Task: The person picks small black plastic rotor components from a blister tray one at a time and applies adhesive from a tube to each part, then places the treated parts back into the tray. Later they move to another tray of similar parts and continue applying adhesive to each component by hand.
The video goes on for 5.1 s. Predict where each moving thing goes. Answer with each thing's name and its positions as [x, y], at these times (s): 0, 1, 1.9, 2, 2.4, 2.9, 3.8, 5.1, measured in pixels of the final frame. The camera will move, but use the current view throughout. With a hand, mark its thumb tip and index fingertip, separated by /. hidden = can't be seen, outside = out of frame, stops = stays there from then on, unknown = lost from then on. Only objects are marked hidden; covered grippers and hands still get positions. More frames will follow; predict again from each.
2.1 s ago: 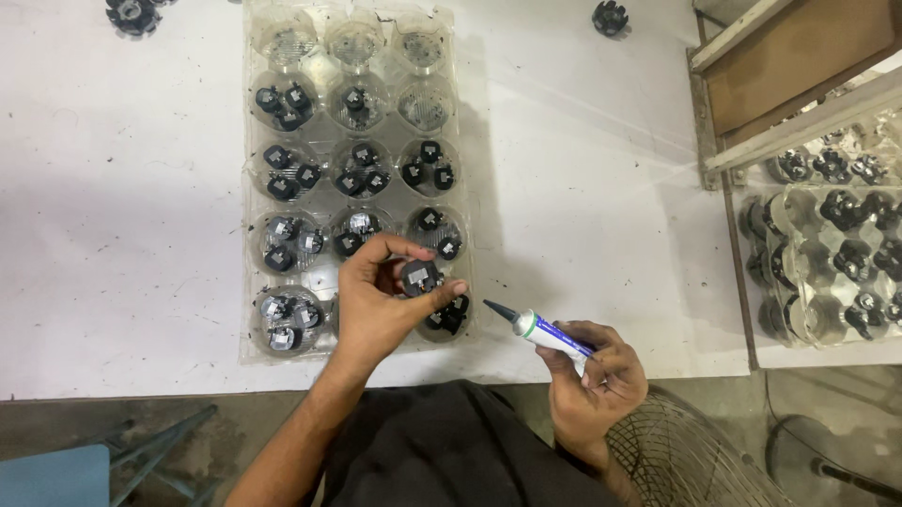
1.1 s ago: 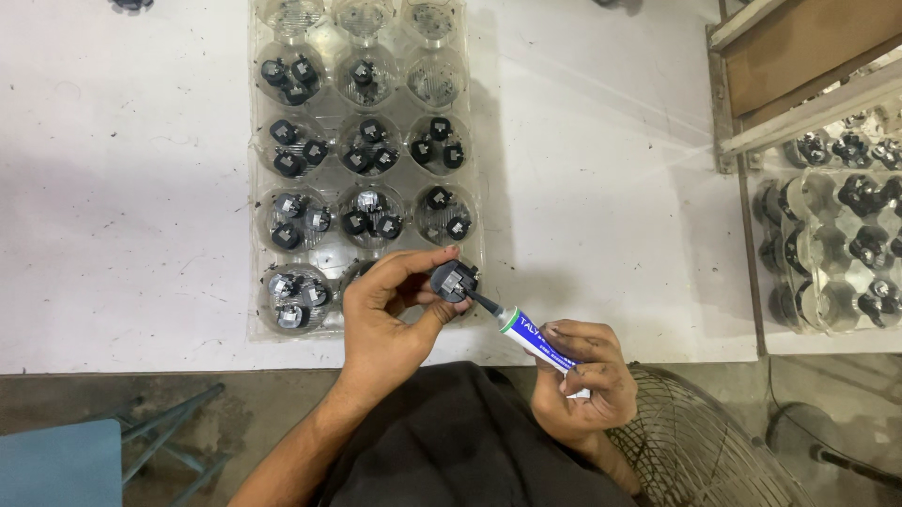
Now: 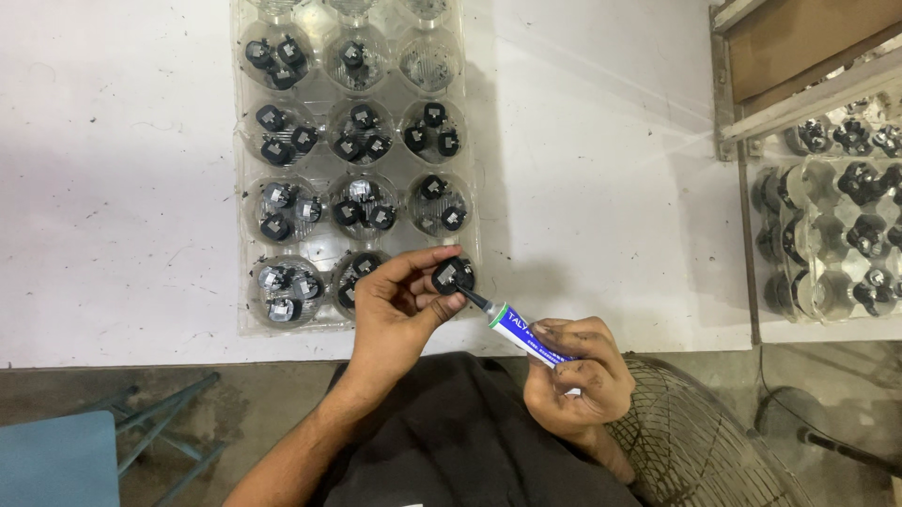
white and blue adhesive tube: [527, 338] [545, 321] [616, 300] [617, 298] [629, 291] [631, 293] [560, 280] [547, 282]
small black plastic rotor part: [452, 276] [472, 288] [432, 210] stops
small black plastic rotor part: [452, 218] [452, 218] [452, 218] [452, 218] [452, 218] [467, 213] [476, 236] [468, 237]
left hand: [462, 299]/[455, 251] [464, 296]/[479, 270] [445, 222]/[423, 202] [448, 224]/[425, 207] [453, 223]/[426, 210] [479, 216]/[481, 200] [487, 245]/[483, 201] [479, 247]/[472, 203]
right hand: [532, 339]/[559, 374] [549, 322]/[579, 365] [611, 304]/[640, 340] [613, 306]/[642, 341] [623, 300]/[654, 333] [625, 300]/[654, 334] [559, 281]/[587, 311] [554, 283]/[573, 315]

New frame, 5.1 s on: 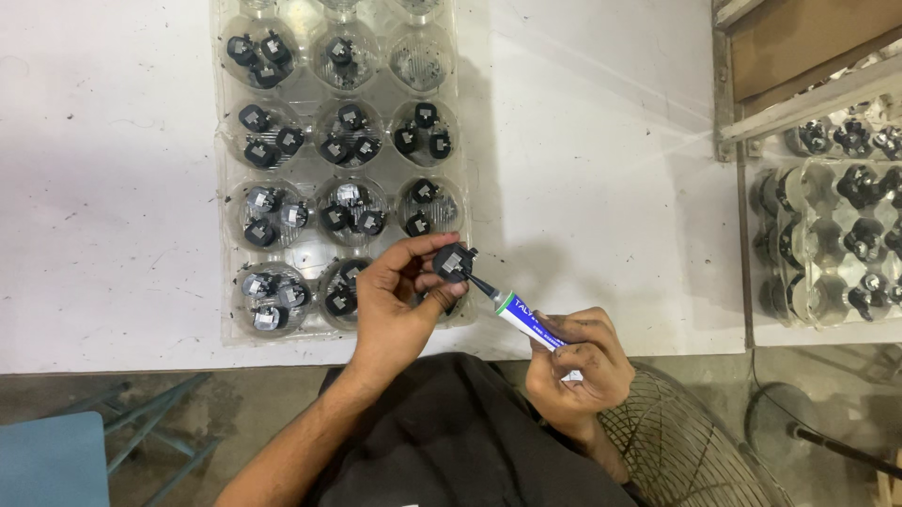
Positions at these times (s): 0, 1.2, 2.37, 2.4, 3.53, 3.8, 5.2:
white and blue adhesive tube: [531, 324] [527, 327] [594, 311] [592, 310] [539, 298] [527, 319] [510, 316]
small black plastic rotor part: [452, 262] [457, 287] [447, 215] stops
small black plastic rotor part: hidden hidden [444, 289] [444, 289] [377, 276] [391, 271] [414, 264]
left hand: [460, 285]/[452, 239] [443, 299]/[463, 274] [425, 280]/[451, 266] [422, 288]/[450, 274] [399, 293]/[373, 250] [421, 284]/[405, 249] [429, 290]/[425, 237]
right hand: [539, 324]/[558, 362] [531, 328]/[555, 368] [586, 318]/[619, 346] [585, 318]/[618, 345] [531, 310]/[566, 329] [516, 321]/[555, 341] [515, 315]/[545, 353]

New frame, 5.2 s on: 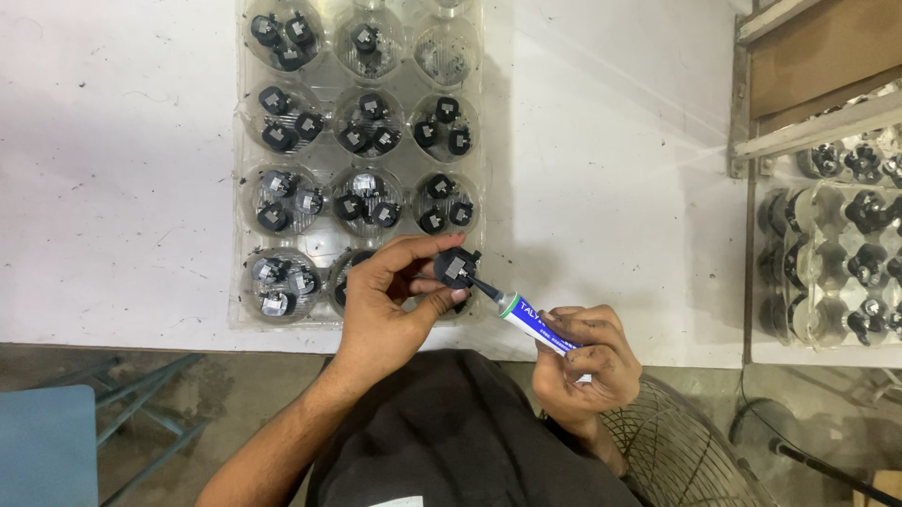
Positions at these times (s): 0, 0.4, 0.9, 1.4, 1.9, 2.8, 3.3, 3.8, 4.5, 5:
white and blue adhesive tube: [537, 325] [537, 326] [531, 330] [531, 336] [559, 329] [379, 362] [316, 443] [275, 478] [451, 385] [449, 341]
small black plastic rotor part: [454, 268] [452, 265] [460, 293] [456, 294] [366, 121] [352, 48] stops
small black plastic rotor part: [432, 298] [432, 298] [432, 298] [432, 298] [432, 298] [432, 298] [432, 298] [432, 298] [373, 293] [338, 260]
left hand: [460, 293]/[461, 241] [460, 293]/[456, 239] [458, 315]/[461, 275] [443, 315]/[454, 277] [366, 135]/[351, 96] [299, 76]/[307, 54] unknown
right hand: [542, 325]/[571, 365] [539, 324]/[567, 362] [533, 328]/[562, 372] [529, 331]/[560, 370] [548, 329]/[578, 372] [369, 361]/[377, 414] [309, 433]/[299, 499] [266, 473]/outside [437, 383]/[454, 433] [431, 342]/[470, 372]

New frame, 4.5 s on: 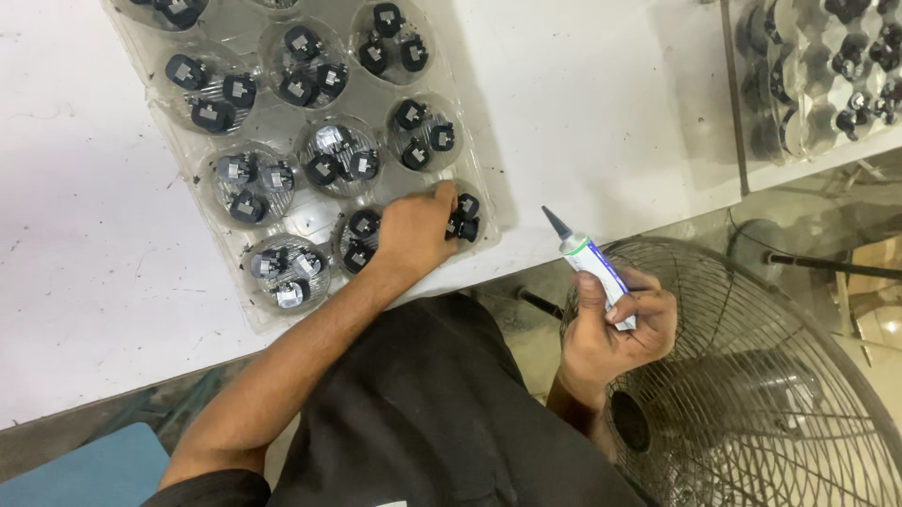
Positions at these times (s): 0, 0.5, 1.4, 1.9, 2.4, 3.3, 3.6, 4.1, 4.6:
white and blue adhesive tube: [598, 272] [588, 233] [572, 266] [558, 269] [560, 279] [627, 262] [646, 243] [676, 239] [669, 257]
small black plastic rotor part: [452, 225] [430, 223] [452, 228] [443, 226] [466, 247] [427, 175] [451, 202] hidden hidden
left hand: [453, 238]/[446, 202] [490, 217]/[461, 150] [489, 246]/[486, 182] [471, 246]/[458, 183] [474, 265]/[477, 217] [453, 195]/[436, 155] [467, 214]/[466, 183] [472, 214]/[479, 198] [498, 233]/[498, 232]
right hand: [585, 274]/[615, 310] [571, 240]/[621, 253] [583, 263]/[616, 296] [565, 268]/[602, 300] [565, 273]/[600, 313] [616, 263]/[647, 302] [636, 247]/[669, 285] [665, 243]/[694, 276] [660, 260]/[687, 299]

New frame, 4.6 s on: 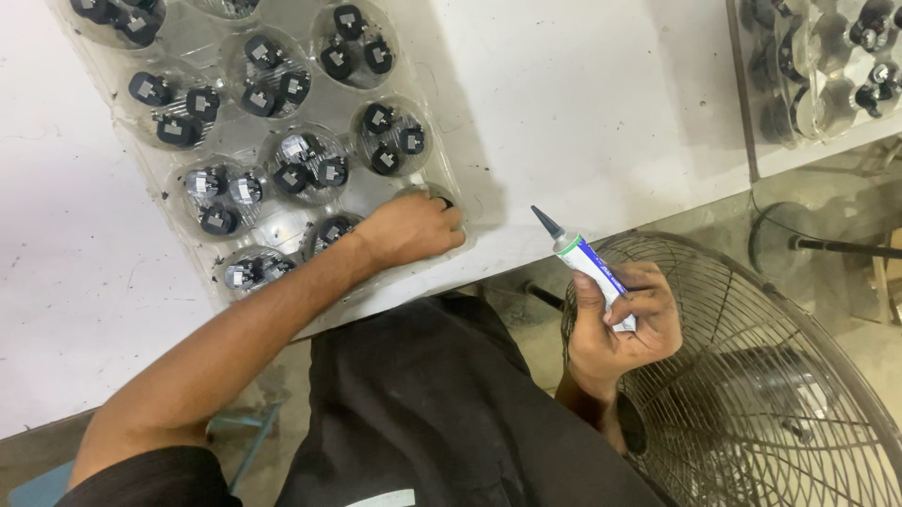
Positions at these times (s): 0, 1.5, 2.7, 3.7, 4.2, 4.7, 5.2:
white and blue adhesive tube: [592, 270] [424, 336] [413, 341] [525, 309] [560, 352] [548, 361] [499, 347]
small black plastic rotor part: hidden [339, 266] [348, 290] [366, 225] [409, 258] hidden hidden
small black plastic rotor part: [443, 203] [443, 203] [443, 203] [443, 203] [443, 203] [418, 231] [378, 276]
left hand: [440, 241]/[440, 240] [323, 306]/[297, 245] [312, 325]/[319, 268] [357, 246]/[353, 207] [394, 263]/[409, 251] [419, 225]/[417, 220] [381, 317]/[364, 273]
right hand: [580, 274]/[612, 315] [434, 330]/[457, 372] [423, 330]/[449, 380] [507, 309]/[546, 350] [544, 353]/[572, 400] [538, 364]/[562, 410] [480, 361]/[525, 387]

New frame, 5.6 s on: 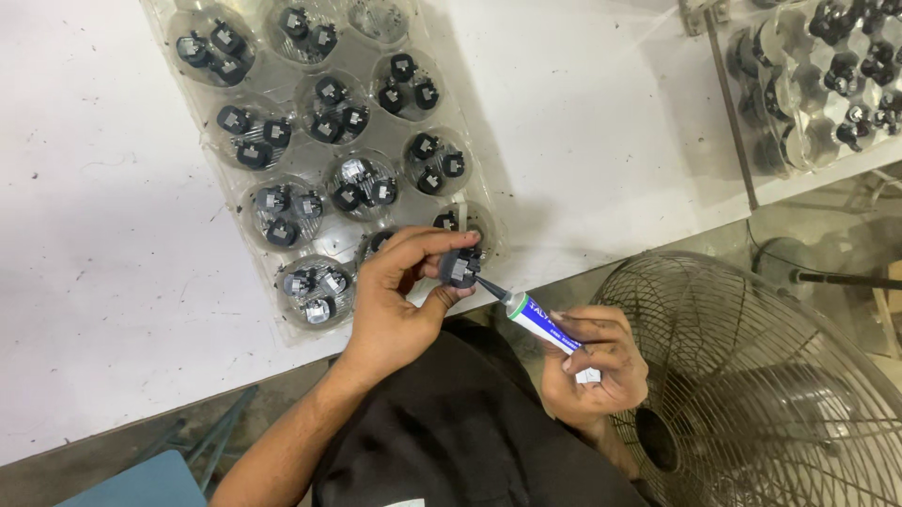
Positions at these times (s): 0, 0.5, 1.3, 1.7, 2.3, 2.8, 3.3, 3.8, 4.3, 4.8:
white and blue adhesive tube: [544, 325] [534, 331] [532, 321] [548, 320] [565, 311] [671, 267] [682, 226] [413, 227] outside outside
small black plastic rotor part: [458, 268] [457, 270] [449, 264] [476, 282] [494, 272] [507, 215] [517, 203] hidden hidden hidden
left hand: [462, 287]/[470, 241] [457, 295]/[461, 241] [459, 290]/[454, 236] [471, 295]/[477, 257] [482, 282]/[497, 255] [515, 224]/[505, 200] [530, 218]/[505, 202] [211, 260]/[197, 254] outside outside
right hand: [541, 320]/[574, 358] [537, 329]/[565, 369] [542, 322]/[563, 357] [563, 318]/[581, 357] [573, 311]/[600, 347] [661, 270]/[689, 303] [673, 229]/[702, 260] [409, 235]/[444, 257] outside outside

